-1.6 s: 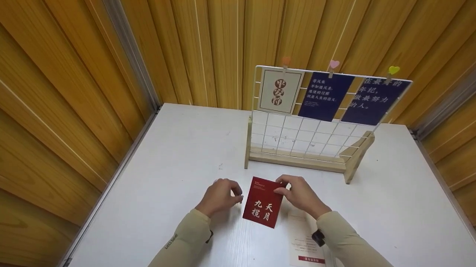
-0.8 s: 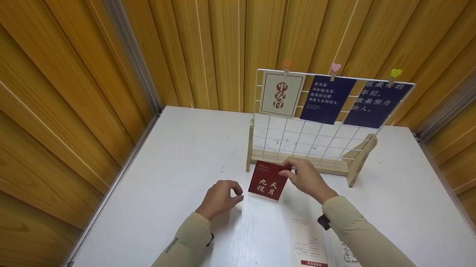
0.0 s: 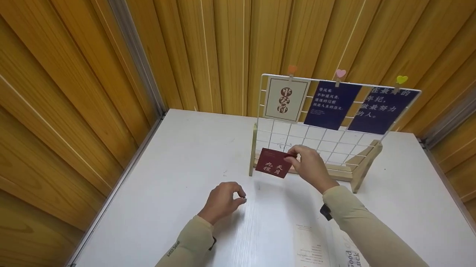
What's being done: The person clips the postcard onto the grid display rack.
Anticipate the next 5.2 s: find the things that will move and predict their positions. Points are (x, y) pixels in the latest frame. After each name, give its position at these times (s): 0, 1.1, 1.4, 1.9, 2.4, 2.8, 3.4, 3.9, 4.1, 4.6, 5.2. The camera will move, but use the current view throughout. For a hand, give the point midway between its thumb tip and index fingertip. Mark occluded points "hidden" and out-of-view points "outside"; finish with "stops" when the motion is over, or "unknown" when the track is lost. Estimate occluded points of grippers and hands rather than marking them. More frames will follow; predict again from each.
dark red postcard: (274, 163) (272, 151) (271, 150) (273, 148) (273, 147) (273, 146) (276, 147) stops
small gray clip: (245, 197) (245, 195) (245, 194) (248, 191) (251, 181) (258, 166) hidden hidden hidden hidden hidden
left hand: (249, 203) (250, 199) (249, 199) (252, 194) (255, 184) (262, 169) (276, 146) (280, 137) stops
right hand: (291, 160) (287, 149) (287, 147) (288, 142) (289, 141) stops

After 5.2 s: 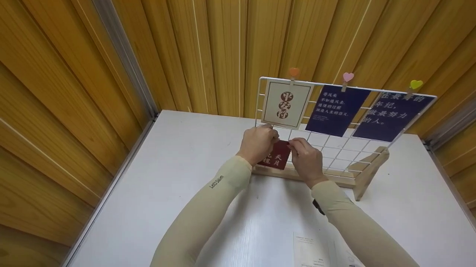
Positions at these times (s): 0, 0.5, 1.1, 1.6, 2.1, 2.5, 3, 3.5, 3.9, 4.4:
left hand: (280, 141) (281, 138) (279, 140) (268, 147) (255, 156) (243, 167) (237, 180) (235, 192) (234, 200) (233, 203)
right hand: (293, 146) (293, 146) (293, 146) (296, 150) (307, 161) (320, 172) (324, 191) (323, 217) (317, 237) (308, 247)

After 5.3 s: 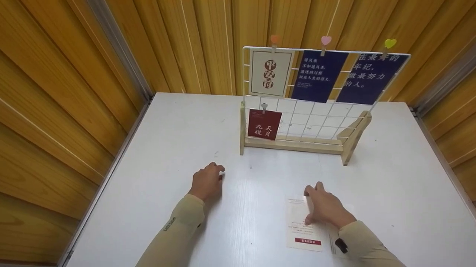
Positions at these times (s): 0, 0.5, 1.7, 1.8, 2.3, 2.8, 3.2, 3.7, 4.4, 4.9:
cream postcard with red stripe: (303, 224) (304, 224) (302, 220) (302, 218) (302, 207) (304, 190) (304, 180) (304, 160) (305, 148) (304, 139)
red heart clip: (222, 177) (221, 178) hidden hidden hidden hidden (239, 169) (247, 164) (256, 153) hidden
left hand: (227, 177) (225, 180) (228, 180) (229, 180) (232, 177) (240, 173) (245, 171) (253, 165) (261, 156) (267, 147)
right hand: (308, 211) (310, 208) (313, 203) (314, 201) (317, 193) (321, 180) (323, 172) (323, 158) (323, 144) (321, 135)

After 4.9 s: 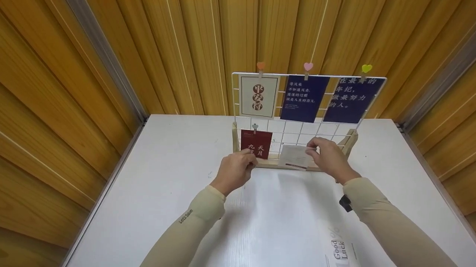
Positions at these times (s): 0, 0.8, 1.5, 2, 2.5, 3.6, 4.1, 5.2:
cream postcard with red stripe: (295, 157) (294, 147) stops
left hand: (259, 167) (269, 158) (278, 149) (288, 139) (294, 134) (301, 133) stops
right hand: (311, 153) (310, 143) (309, 136) stops

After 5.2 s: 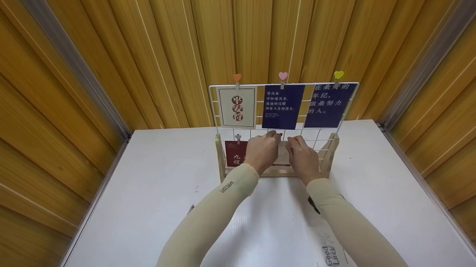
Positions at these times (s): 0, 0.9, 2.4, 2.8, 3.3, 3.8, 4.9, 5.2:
left hand: (282, 141) (272, 145) (206, 177) (200, 191) (197, 196) (196, 203) (199, 210) (198, 210)
right hand: (291, 144) (301, 147) (323, 195) (329, 205) (331, 219) (332, 235) (335, 237) (337, 237)

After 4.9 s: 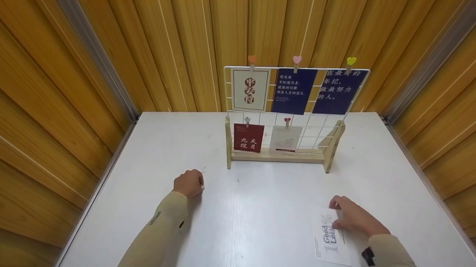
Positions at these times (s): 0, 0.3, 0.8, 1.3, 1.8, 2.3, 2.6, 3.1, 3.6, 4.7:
white Good Luck postcard: (329, 237) (328, 232) (330, 227) (325, 204) (317, 188) (315, 173) (315, 162) (316, 150) (316, 142) (314, 139)
small wooden clip: hidden hidden hidden hidden (235, 175) (246, 177) (246, 177) (246, 176) (249, 173) (281, 135)
left hand: (205, 189) (205, 189) (206, 187) (218, 183) (240, 180) (251, 181) (251, 181) (251, 180) (255, 177) (286, 140)
right hand: (335, 220) (336, 219) (339, 209) (338, 190) (332, 174) (332, 165) (333, 155) (334, 144) (334, 137) (332, 129)

